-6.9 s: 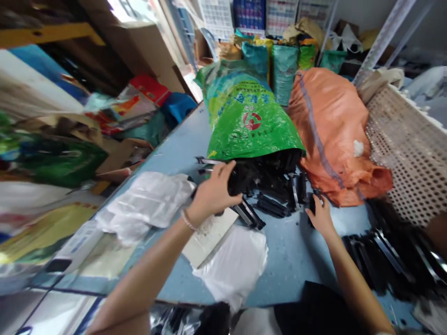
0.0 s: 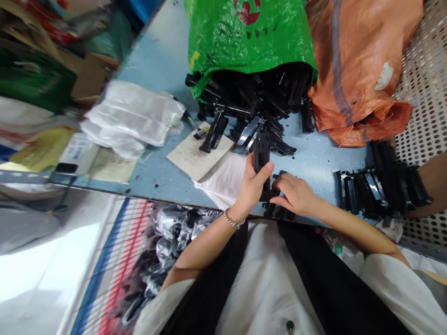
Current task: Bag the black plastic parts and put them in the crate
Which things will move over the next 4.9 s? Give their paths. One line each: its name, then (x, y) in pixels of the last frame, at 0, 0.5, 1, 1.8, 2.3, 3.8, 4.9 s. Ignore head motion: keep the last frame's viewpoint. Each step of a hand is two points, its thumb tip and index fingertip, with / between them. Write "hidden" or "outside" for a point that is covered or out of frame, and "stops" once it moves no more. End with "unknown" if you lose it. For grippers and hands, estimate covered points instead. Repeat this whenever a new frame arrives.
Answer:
black plastic part: (262, 166) (263, 171) (268, 194) (298, 203) hidden hidden hidden
black plastic part: (307, 115) (307, 115) (308, 112) (288, 183) (261, 189) hidden hidden
black plastic part: hidden hidden hidden hidden hidden (255, 190) (245, 203)
left hand: (273, 167)/(265, 161) (269, 164)/(265, 163) (269, 182)/(267, 178) (291, 182)/(282, 160) (263, 182)/(263, 173) (254, 178)/(262, 179) (224, 184)/(229, 181)
right hand: (269, 199)/(274, 199) (268, 199)/(276, 200) (298, 124)/(300, 129) (295, 161)/(296, 160) (270, 203)/(275, 202) (262, 214)/(265, 208) (257, 206)/(243, 223)

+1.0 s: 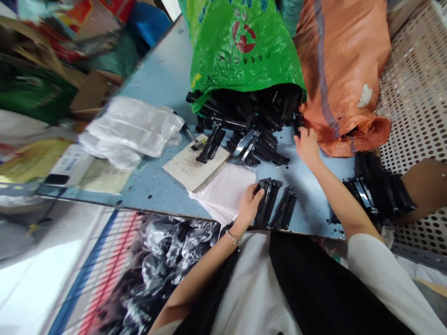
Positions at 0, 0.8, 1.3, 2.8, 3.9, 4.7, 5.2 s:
black plastic part: (263, 202) (292, 209) hidden hidden hidden hidden hidden
black plastic part: (299, 126) (280, 190) (255, 196) hidden hidden hidden hidden
black plastic part: hidden hidden hidden (250, 198) (240, 211) (201, 233) hidden
clear plastic bag: hidden hidden hidden hidden (223, 202) (194, 226) hidden
left hand: (264, 190)/(263, 186) (284, 189)/(276, 169) (258, 190)/(258, 181) (249, 186)/(257, 187) (219, 193)/(225, 190) (198, 259)/(204, 242) (160, 246)/(161, 247)
right hand: (291, 136)/(293, 139) (288, 170)/(289, 168) (265, 211)/(270, 210) (256, 222)/(259, 216) (252, 214)/(238, 232) (234, 244)/(225, 225) (260, 224)/(257, 215)

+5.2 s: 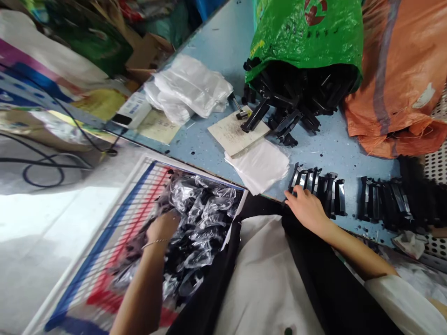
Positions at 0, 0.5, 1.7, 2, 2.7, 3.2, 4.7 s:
black plastic part: hidden (312, 178) (314, 182) (302, 173) (303, 182) (284, 182) hidden
left hand: (196, 199)/(195, 201) (267, 169)/(266, 170) unknown
right hand: (290, 201)/(286, 193) (303, 190)/(304, 183) (311, 182)/(320, 183) (304, 180)/(307, 175) (307, 192)/(303, 193) (288, 192)/(281, 196) (309, 191)/(303, 189)

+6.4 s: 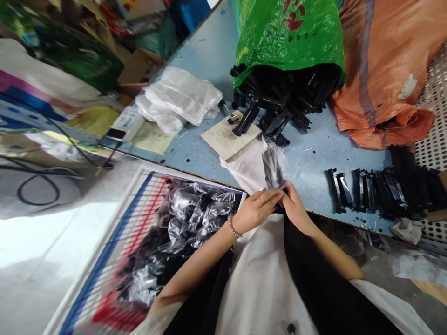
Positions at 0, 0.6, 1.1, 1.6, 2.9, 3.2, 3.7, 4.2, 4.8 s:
black plastic part: (273, 170) (233, 187) (122, 221) (159, 207) hidden hidden hidden hidden hidden
black plastic part: (345, 190) (345, 190) (345, 190) (345, 190) (290, 174) (272, 170) hidden hidden hidden
black plastic part: hidden hidden hidden hidden hidden hidden hidden (275, 118) (314, 168)
clear plastic bag: (273, 166) (227, 179) (131, 220) (160, 207) hidden hidden hidden hidden hidden
clear plastic bag: hidden hidden hidden hidden (267, 157) (272, 166) hidden hidden hidden
left hand: (275, 209)/(284, 195) (242, 214)/(248, 201) (123, 225)/(122, 231) (177, 210)/(176, 210) (257, 185)/(265, 170) (273, 200)/(288, 185) unknown
right hand: (277, 192)/(277, 189) (246, 208)/(241, 197) (329, 188)/(325, 181) (345, 196)/(346, 195) (282, 184)/(276, 184) (275, 185)/(276, 187) (280, 161)/(276, 155) (278, 126)/(273, 121) (323, 161)/(320, 163)

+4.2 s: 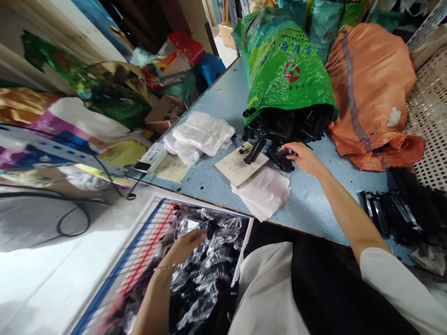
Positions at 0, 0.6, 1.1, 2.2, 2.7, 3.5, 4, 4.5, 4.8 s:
black plastic part: (285, 154) (321, 196) (316, 186) (310, 175) (312, 170) (331, 184) stops
black plastic part: hidden hidden hidden hidden hidden (302, 166) (312, 183) (303, 184) (309, 200)
left hand: (214, 232)/(209, 234) (314, 201)/(313, 200) (306, 184)/(309, 193) (301, 177)/(302, 185) (302, 171)/(303, 180) (303, 161)/(300, 162) (318, 171)/(312, 179) (307, 181)/(298, 175) (308, 194)/(304, 183)
right hand: (285, 156)/(280, 152) (329, 187)/(325, 188) (304, 217)/(310, 217) (304, 205)/(304, 207) (306, 202)/(309, 204) (311, 185)/(308, 178) (321, 168)/(319, 167) (309, 183)/(308, 190) (321, 144)/(329, 142)

